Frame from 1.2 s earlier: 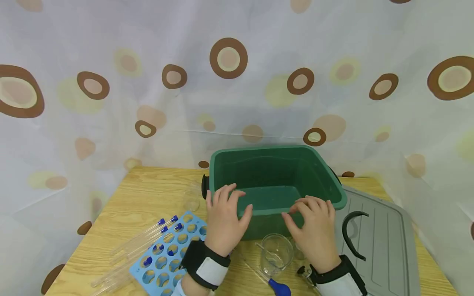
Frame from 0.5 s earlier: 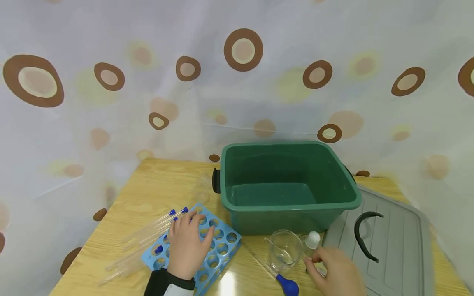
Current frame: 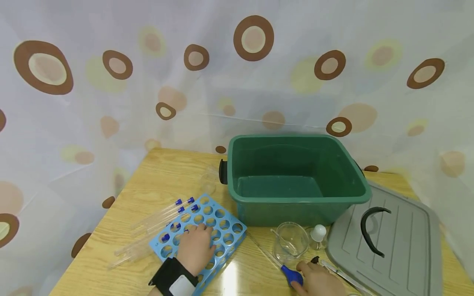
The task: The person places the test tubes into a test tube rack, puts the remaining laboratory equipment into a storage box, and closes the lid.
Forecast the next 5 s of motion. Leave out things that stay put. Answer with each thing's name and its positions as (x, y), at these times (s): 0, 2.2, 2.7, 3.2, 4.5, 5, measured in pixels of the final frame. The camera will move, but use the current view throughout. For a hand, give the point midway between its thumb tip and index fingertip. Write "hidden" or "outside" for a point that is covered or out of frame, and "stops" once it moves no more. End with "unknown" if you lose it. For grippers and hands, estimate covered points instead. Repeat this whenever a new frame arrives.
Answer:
light blue test tube rack: (200, 243) hidden (236, 271) (256, 269) stops
glass dropper with blue bulb: (276, 262) (229, 220) stops
clear test tube with blue cap: hidden hidden hidden (226, 246) (210, 218) (215, 211)
right hand: (296, 275) (269, 244) (265, 286) (280, 292) (283, 294) (285, 290)

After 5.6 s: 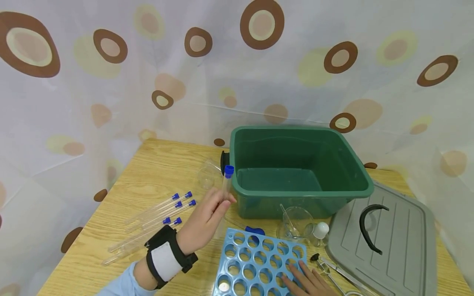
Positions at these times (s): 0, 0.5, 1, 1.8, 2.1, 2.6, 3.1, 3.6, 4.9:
clear test tube with blue cap: (224, 201) (232, 211) (230, 221) (231, 228) (230, 231) (231, 234) (231, 235) stops
left hand: (237, 200) (242, 206) (242, 214) (239, 222) (239, 224) (239, 229) (240, 231) (240, 231) (170, 201)
right hand: (287, 287) (287, 287) (294, 278) (300, 278) stops

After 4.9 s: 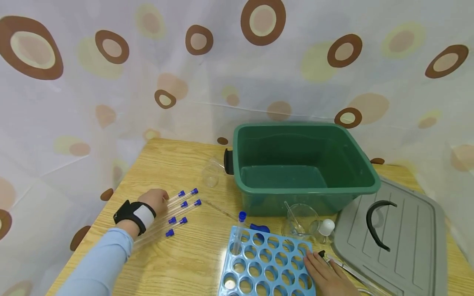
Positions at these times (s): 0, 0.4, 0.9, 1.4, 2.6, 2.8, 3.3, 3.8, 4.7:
clear test tube with blue cap: (162, 205) (164, 203) (164, 183) (178, 176) (239, 195) (249, 197) (262, 217) (259, 227) (254, 237)
left hand: (175, 200) (179, 198) (178, 178) (186, 162) (251, 162) (264, 169) (273, 195) (271, 209) (266, 220)

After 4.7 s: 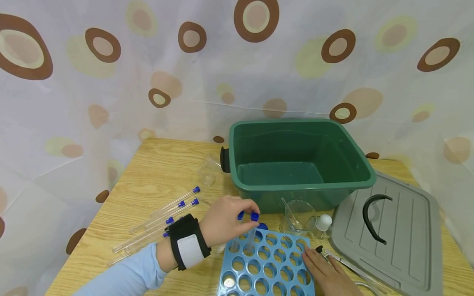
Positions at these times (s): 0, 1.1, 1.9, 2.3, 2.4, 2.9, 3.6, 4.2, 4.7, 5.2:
clear test tube with blue cap: (170, 205) (170, 205) (170, 205) (182, 198) (182, 198) (183, 196) (177, 191) (183, 180) (185, 169) (204, 169)
left hand: (263, 217) (262, 218) (204, 175) (202, 186) (202, 188) (203, 191) (198, 175) (193, 151) (197, 140) (214, 138)

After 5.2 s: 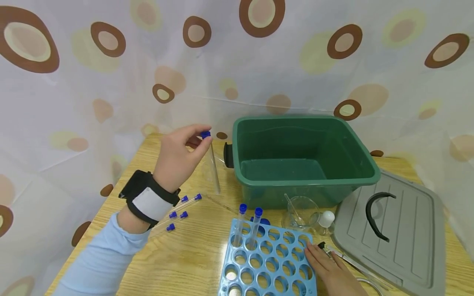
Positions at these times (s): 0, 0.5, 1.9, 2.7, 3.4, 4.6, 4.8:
clear test tube with blue cap: (213, 163) (237, 162) (278, 218) (272, 229) (269, 233) (274, 233) (274, 233)
left hand: (218, 134) (248, 135) (296, 198) (287, 213) (284, 217) (200, 176) (201, 187)

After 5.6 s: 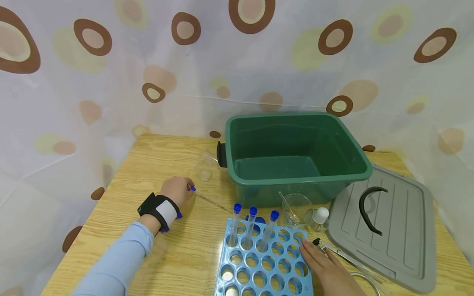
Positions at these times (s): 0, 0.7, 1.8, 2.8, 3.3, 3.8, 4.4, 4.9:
clear test tube with blue cap: (174, 204) (171, 188) (195, 174) (226, 186) (294, 216) (304, 229) (291, 233) (288, 232)
left hand: (201, 187) (194, 162) (211, 142) (251, 145) (304, 174) (304, 194) (294, 201) (296, 203)
right hand: (300, 267) (301, 267) (301, 266) (304, 252) (306, 250) (305, 250) (302, 245) unknown

